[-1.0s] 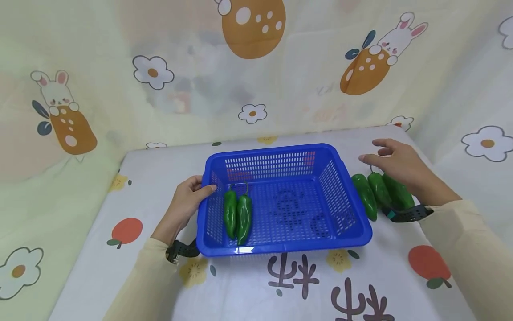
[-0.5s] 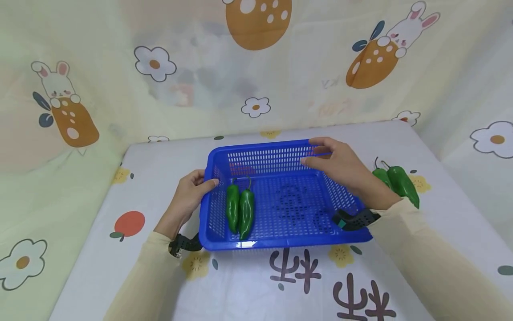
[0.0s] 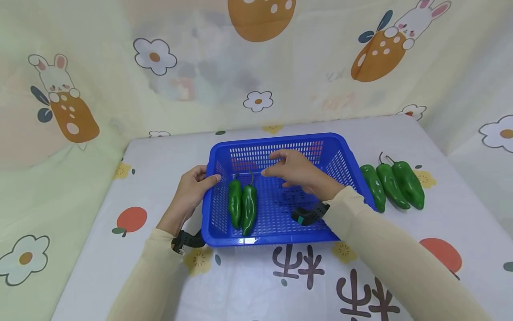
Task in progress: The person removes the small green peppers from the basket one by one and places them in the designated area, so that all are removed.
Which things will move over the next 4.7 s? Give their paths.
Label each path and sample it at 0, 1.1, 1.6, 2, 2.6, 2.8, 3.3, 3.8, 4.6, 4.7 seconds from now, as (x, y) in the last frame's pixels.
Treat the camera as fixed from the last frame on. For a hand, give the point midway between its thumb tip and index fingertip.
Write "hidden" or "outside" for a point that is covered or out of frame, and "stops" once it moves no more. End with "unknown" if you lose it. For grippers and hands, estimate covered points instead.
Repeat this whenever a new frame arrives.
green pepper: (249, 209) (249, 212) (252, 211) (259, 203) (284, 192) (295, 189) (338, 186) (385, 196) (410, 235) (410, 238)
right hand: (274, 165) (256, 195) (255, 193) (260, 182) (287, 169) (297, 165) (338, 159) (382, 166) (399, 203) (398, 206)

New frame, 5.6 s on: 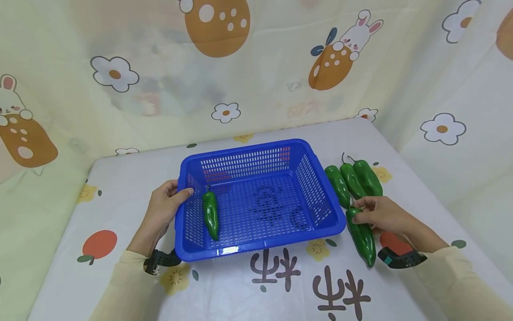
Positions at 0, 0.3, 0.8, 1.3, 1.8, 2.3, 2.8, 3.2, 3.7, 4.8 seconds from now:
right hand: (357, 213) (358, 213) (358, 215) (361, 209) (355, 190) (307, 171) (257, 173) (233, 179) (222, 187) (217, 205)

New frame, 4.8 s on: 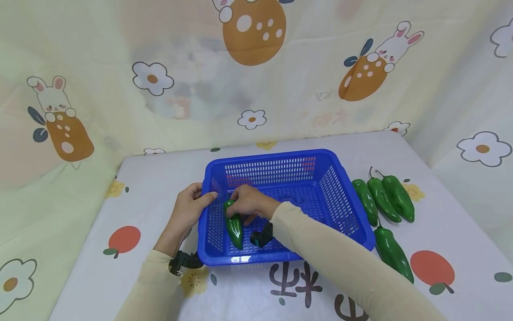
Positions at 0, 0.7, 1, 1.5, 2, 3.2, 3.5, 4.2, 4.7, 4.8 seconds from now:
green pepper: (234, 225) (238, 225) (241, 225) (240, 228) (245, 219) (295, 201) (307, 200) (328, 203) (347, 207) (351, 208)
right hand: (238, 209) (239, 211) (242, 210) (240, 212) (245, 204) (295, 183) (306, 182) (327, 183) (346, 185) (350, 186)

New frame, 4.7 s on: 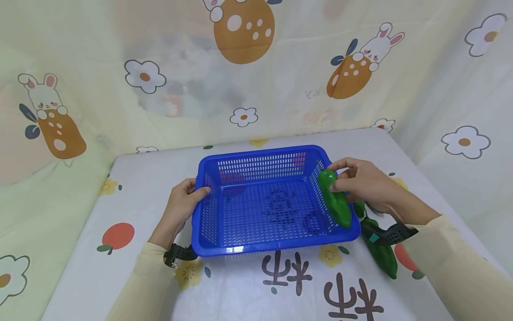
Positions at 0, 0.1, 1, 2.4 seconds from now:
green pepper: (335, 199) (338, 200) (368, 205) (402, 242)
right hand: (334, 178) (338, 179) (369, 182) (400, 217)

